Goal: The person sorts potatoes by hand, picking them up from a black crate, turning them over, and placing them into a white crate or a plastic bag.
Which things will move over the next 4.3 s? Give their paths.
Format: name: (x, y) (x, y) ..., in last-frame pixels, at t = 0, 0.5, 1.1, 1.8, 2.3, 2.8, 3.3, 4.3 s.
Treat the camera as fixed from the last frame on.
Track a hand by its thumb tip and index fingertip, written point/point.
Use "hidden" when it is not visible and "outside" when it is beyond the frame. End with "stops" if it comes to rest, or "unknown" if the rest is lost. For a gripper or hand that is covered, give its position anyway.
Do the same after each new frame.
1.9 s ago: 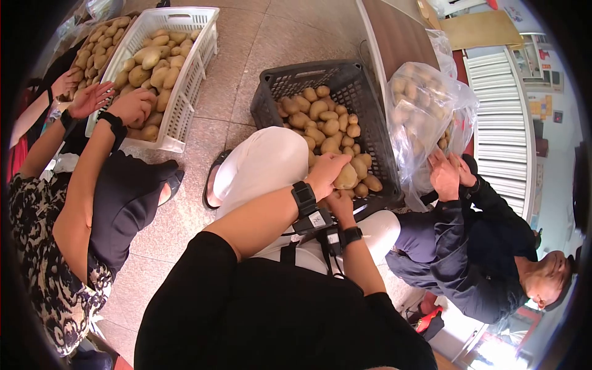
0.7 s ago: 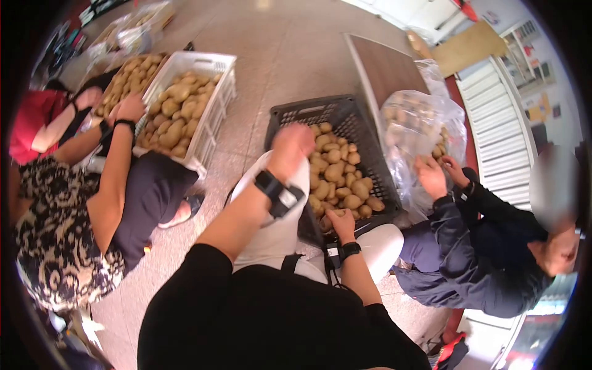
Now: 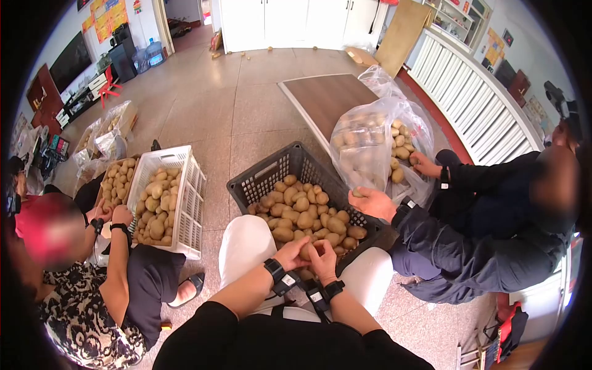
oval potato: (308, 251) (279, 218) (169, 212) hidden hidden hidden hidden hidden
oval potato: hidden hidden hidden hidden hidden (309, 247) (309, 241) (208, 196)
left hand: (307, 238)/(313, 243) (272, 202)/(280, 202) (158, 210)/(164, 210) (242, 195)/(245, 192) (292, 220)/(295, 220) (299, 224)/(299, 226) (312, 243)/(309, 236) (199, 193)/(206, 189)
right hand: (312, 247)/(318, 245) (309, 250)/(312, 247) (302, 259)/(305, 252) (286, 248)/(280, 235) (286, 251)/(286, 243) (312, 237)/(305, 246) (322, 233)/(312, 241) (305, 258)/(312, 258)

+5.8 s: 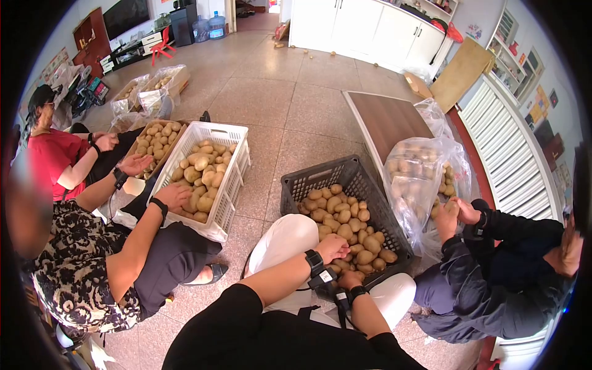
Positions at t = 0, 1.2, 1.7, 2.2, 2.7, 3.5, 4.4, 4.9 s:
oval potato: hidden (342, 217) (215, 186) hidden hidden hidden hidden hidden
round potato: hidden hidden hidden hidden hidden (346, 262) (245, 189) hidden
left hand: (346, 240)/(346, 242) (336, 213)/(343, 208) (207, 187)/(210, 184) (337, 208)/(343, 210) (346, 238)/(345, 241) (353, 249)/(348, 253) (234, 186)/(241, 181) (218, 180)/(220, 176)
right hand: (336, 282)/(343, 276) (368, 263)/(365, 266) (360, 263)/(358, 266) (344, 270)/(347, 268) (338, 278)/(347, 270) (356, 252)/(343, 267) (356, 261)/(351, 265) (355, 261)/(350, 266)

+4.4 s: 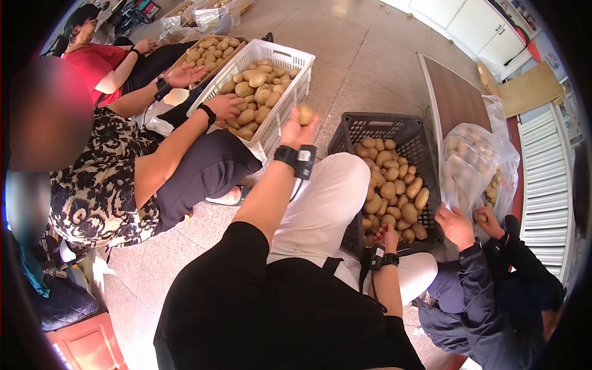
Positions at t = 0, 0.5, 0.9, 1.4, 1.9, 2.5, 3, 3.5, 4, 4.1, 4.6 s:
round potato: hidden hidden hidden (388, 222) (385, 222) (394, 220) (392, 209) (370, 141) (250, 92) hidden hidden
left hand: (294, 107)/(301, 105) (276, 99)/(278, 96) (391, 155)/(394, 160) (396, 169)/(396, 174) (397, 169)/(396, 173) (408, 205)/(402, 209) (405, 206)/(401, 201) (371, 124)/(377, 135) (250, 86)/(257, 87) (254, 82)/(261, 82) (382, 181)/(383, 183)
right hand: (389, 223)/(383, 226) (389, 222)/(382, 226) (394, 228)/(390, 228) (394, 224)/(397, 224) (403, 222)/(390, 220) (401, 215)/(390, 207) (410, 217)/(400, 207) (390, 231)/(382, 230) stops

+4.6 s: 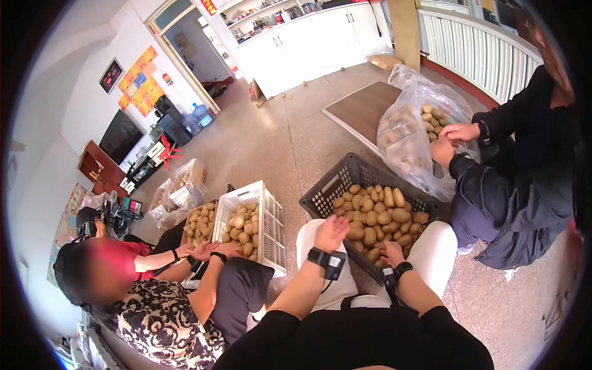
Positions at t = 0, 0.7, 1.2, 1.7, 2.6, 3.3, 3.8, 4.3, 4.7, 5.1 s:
black plastic crate: (372, 213) (372, 213) (372, 213) (369, 217) (376, 226) stops
long potato: (399, 197) (399, 197) (399, 197) (399, 197) (398, 198) (385, 198) hidden hidden hidden hidden
left hand: (334, 216)/(338, 216) (343, 246)/(347, 248) (338, 225)/(340, 225) (321, 218)/(316, 230) (324, 222)/(321, 227) stops
right hand: (384, 241)/(383, 242) (371, 257)/(371, 254) (371, 260)/(373, 259) (375, 227)/(380, 222) (384, 211)/(391, 207) (372, 204)/(380, 203) (393, 221)/(392, 207) (379, 247)/(383, 237) (373, 216)/(382, 207) (377, 203)/(379, 191)

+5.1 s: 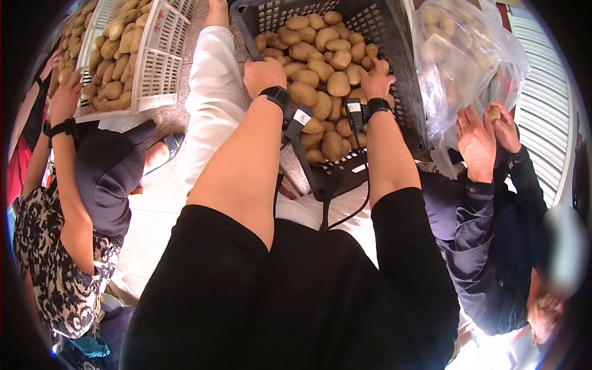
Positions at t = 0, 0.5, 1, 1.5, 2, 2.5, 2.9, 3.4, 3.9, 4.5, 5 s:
large oval potato: hidden (350, 144) (329, 161) stops
right hand: (362, 71)/(376, 59) (357, 141)/(355, 118) (334, 106)/(327, 78) (344, 135)/(354, 109) (347, 119)/(362, 109) (341, 74)/(364, 73) (340, 90)/(361, 81) (349, 113)/(363, 97) (340, 138)/(347, 122) (374, 114)/(375, 96) (373, 125)/(375, 104)

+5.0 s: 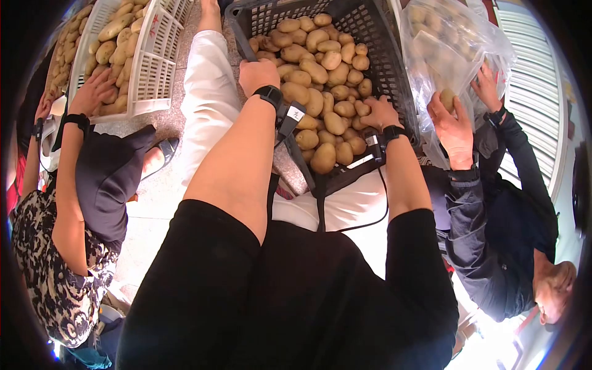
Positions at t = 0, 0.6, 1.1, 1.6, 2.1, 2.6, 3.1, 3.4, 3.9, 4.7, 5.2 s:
large long potato: hidden hidden hidden hidden hidden hidden (362, 113) (365, 114) (348, 123) (313, 143) (313, 143)
right hand: (363, 122)/(365, 102) (314, 140)/(303, 114) (318, 120)/(322, 99) (357, 116)/(373, 107) (354, 122)/(374, 105) (355, 121)/(368, 118) (357, 116)/(370, 109) (360, 116)/(368, 106) (296, 122)/(307, 112) (361, 119)/(360, 94) (355, 118)/(362, 94)

